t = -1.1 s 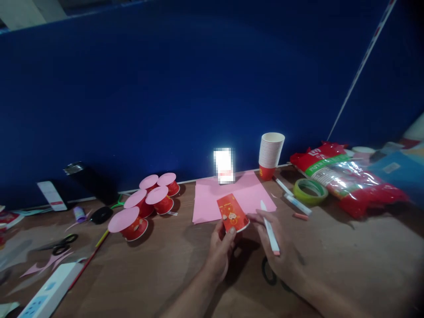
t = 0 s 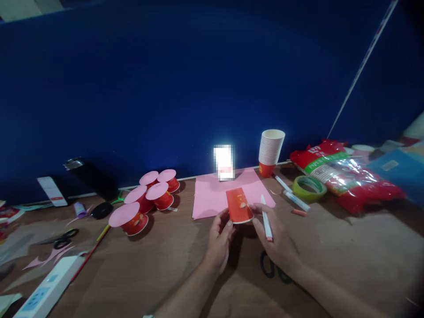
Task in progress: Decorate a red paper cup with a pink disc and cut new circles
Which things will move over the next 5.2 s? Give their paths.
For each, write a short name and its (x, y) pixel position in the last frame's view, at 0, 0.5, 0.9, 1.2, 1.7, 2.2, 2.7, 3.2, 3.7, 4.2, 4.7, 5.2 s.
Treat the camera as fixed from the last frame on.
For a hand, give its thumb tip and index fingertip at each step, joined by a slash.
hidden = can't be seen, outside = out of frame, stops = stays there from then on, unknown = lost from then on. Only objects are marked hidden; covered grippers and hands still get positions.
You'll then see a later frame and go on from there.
red paper cup: (239, 206) (239, 207) (238, 207) (239, 208) (237, 209) (236, 210) stops
white marker with pink end: (266, 220) (266, 220) (265, 221) (265, 221) (263, 222) (262, 224) (262, 222) (262, 223) (261, 224) (261, 226) (261, 224) (272, 238)
left hand: (233, 219)/(230, 208) (235, 221)/(230, 209) (235, 222)/(229, 208) (235, 222)/(230, 209) (235, 223)/(230, 209) (236, 226)/(232, 209) (238, 226)/(233, 209) (243, 229)/(235, 210) (244, 230)/(236, 211) (244, 230)/(236, 212) stops
right hand: (256, 218)/(254, 206) (256, 219)/(254, 205) (255, 220)/(254, 205) (255, 220)/(253, 205) (254, 221)/(252, 207) (253, 223)/(251, 209) (253, 223)/(251, 209) (253, 223)/(250, 208) (252, 225)/(249, 211) (252, 225)/(248, 210) (252, 225)/(248, 209) (261, 234)/(250, 220)

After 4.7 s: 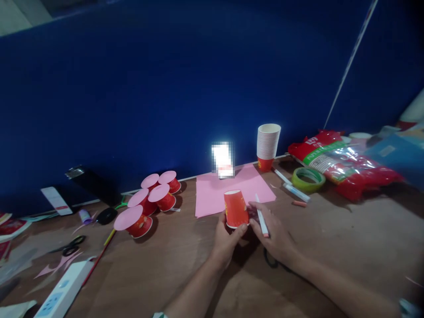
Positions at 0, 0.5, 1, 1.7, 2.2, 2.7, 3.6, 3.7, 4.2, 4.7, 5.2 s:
white marker with pink end: (262, 217) (272, 230) (267, 235) (267, 234) (266, 235) (267, 236) (268, 235) (268, 235) (266, 235) (269, 232) (273, 225)
right hand: (253, 219)/(249, 203) (262, 227)/(251, 213) (256, 232)/(249, 229) (255, 233)/(250, 231) (255, 231)/(248, 231) (256, 231)/(248, 230) (254, 230)/(250, 232) (254, 230)/(251, 232) (253, 230)/(250, 231) (254, 226)/(252, 230) (259, 220)/(257, 222)

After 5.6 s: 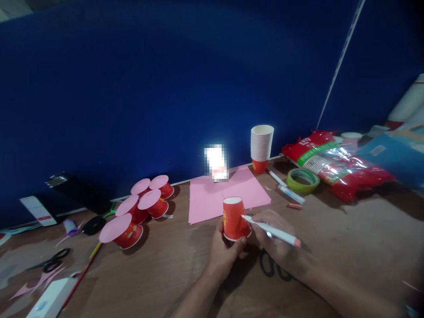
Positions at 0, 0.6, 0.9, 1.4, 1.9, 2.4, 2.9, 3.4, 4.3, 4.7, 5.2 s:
white marker with pink end: (271, 230) (270, 232) (270, 230) (271, 230) (268, 239) (266, 238) (266, 239) (265, 238) (267, 234) stops
right hand: (256, 223)/(254, 225) (255, 225)/(253, 227) (256, 224)/(253, 226) (256, 224)/(253, 226) (252, 233)/(250, 234) (251, 233)/(248, 233) (250, 235)/(247, 234) (250, 234)/(247, 234) (252, 228)/(251, 232) stops

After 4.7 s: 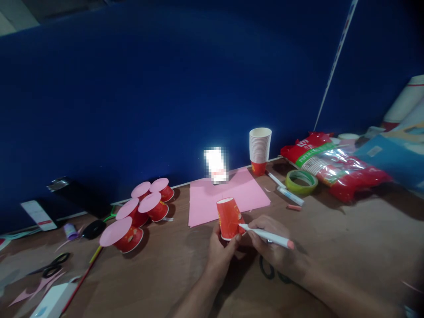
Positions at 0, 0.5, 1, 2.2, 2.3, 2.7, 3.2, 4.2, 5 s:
red paper cup: (230, 218) (231, 219) (232, 219) (233, 220) (234, 220) (235, 221) (235, 221) (240, 224) (240, 224)
left hand: (240, 232)/(231, 222) (242, 234)/(232, 220) (243, 234)/(233, 221) (244, 236)/(234, 221) (245, 238)/(235, 221) (246, 239)/(235, 222) (246, 239)/(234, 222) (250, 244)/(237, 225) (251, 243)/(238, 224)
right hand: (252, 231)/(250, 233) (251, 231)/(249, 234) (252, 229)/(251, 233) (252, 231)/(251, 235) (253, 233)/(250, 236) (252, 235)/(249, 236) (251, 234)/(248, 235) (256, 227)/(253, 228) (259, 225)/(256, 232)

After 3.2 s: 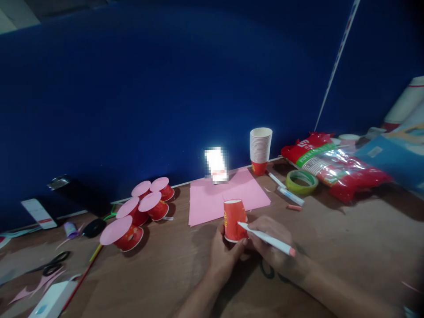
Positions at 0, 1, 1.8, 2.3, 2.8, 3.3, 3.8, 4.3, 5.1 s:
white marker with pink end: (266, 238) (271, 233) (272, 232) (271, 232) (273, 231) (272, 231) (270, 233) (274, 231) (271, 235)
right hand: (252, 233)/(248, 234) (257, 227)/(253, 228) (259, 225)/(256, 232) (257, 226)/(254, 231) (258, 224)/(255, 228) (257, 225)/(253, 225) (256, 226)/(254, 231) (259, 224)/(255, 227) (256, 228)/(251, 229)

